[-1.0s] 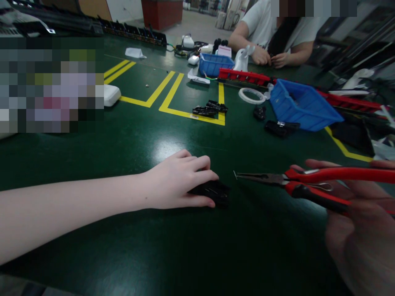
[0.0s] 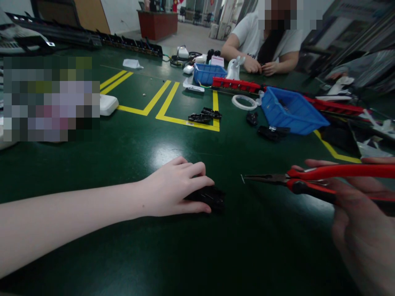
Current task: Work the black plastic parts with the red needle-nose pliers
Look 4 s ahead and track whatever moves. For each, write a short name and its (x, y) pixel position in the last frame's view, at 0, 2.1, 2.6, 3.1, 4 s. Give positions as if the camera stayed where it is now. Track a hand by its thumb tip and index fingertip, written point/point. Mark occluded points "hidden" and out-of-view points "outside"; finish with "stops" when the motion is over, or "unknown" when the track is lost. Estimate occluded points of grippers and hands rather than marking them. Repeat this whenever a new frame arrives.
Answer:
red needle-nose pliers: (296, 180) (282, 210) (282, 201) (292, 187) (346, 148)
black plastic part: (207, 197) (205, 196) (204, 195) (207, 186) (280, 139)
left hand: (208, 209)/(214, 186) (209, 209)/(213, 185) (208, 207)/(211, 186) (209, 202)/(224, 163) (206, 198)/(221, 182)
right hand: (313, 178)/(369, 161) (325, 255)/(357, 192) (321, 241)/(370, 184) (322, 199)/(350, 165) (338, 147)/outside

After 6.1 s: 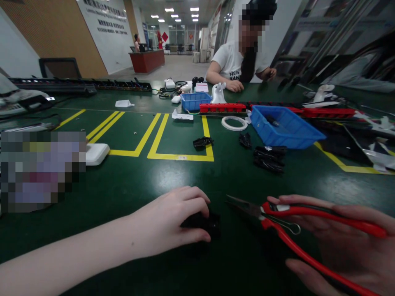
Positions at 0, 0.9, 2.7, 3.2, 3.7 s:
red needle-nose pliers: (275, 217) (265, 212) hidden hidden hidden
black plastic part: (202, 224) (200, 225) (206, 206) stops
left hand: (207, 235)/(210, 223) (188, 227)/(197, 229) unknown
right hand: (283, 253)/(333, 204) (281, 246)/(312, 195) unknown

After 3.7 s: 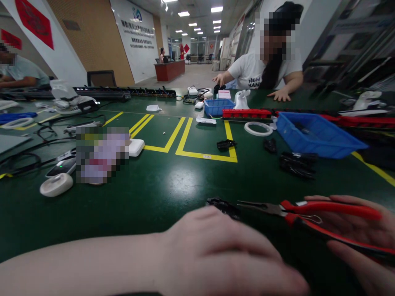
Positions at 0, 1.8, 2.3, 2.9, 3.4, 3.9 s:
red needle-nose pliers: hidden hidden hidden (290, 241) (291, 223) (267, 198)
black plastic part: (223, 207) (218, 224) (218, 226) (218, 226) (218, 224) (215, 200)

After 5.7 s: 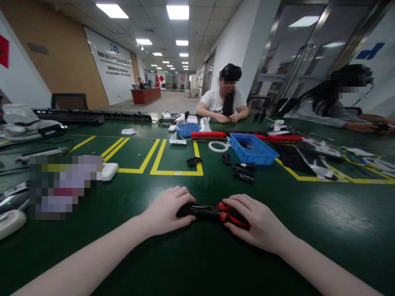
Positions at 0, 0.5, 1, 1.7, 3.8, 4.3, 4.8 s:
left hand: (192, 217)/(194, 207) (190, 218)/(194, 205) (193, 225)/(197, 210) stops
right hand: (229, 221)/(222, 202) (229, 225)/(222, 204) (228, 229)/(223, 207) (228, 226)/(222, 206) unknown

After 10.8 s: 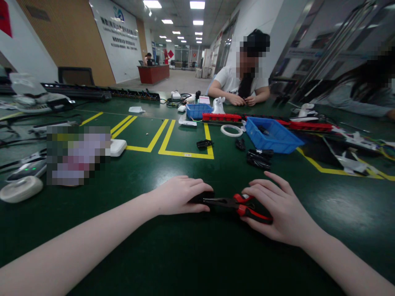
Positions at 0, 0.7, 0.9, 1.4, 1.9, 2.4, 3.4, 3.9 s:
right hand: (245, 212)/(242, 194) (244, 210)/(241, 189) (246, 209)/(242, 185) (245, 208)/(242, 183) (246, 208)/(244, 182) (246, 207)/(247, 180) (245, 209)/(242, 186) (245, 210)/(241, 192)

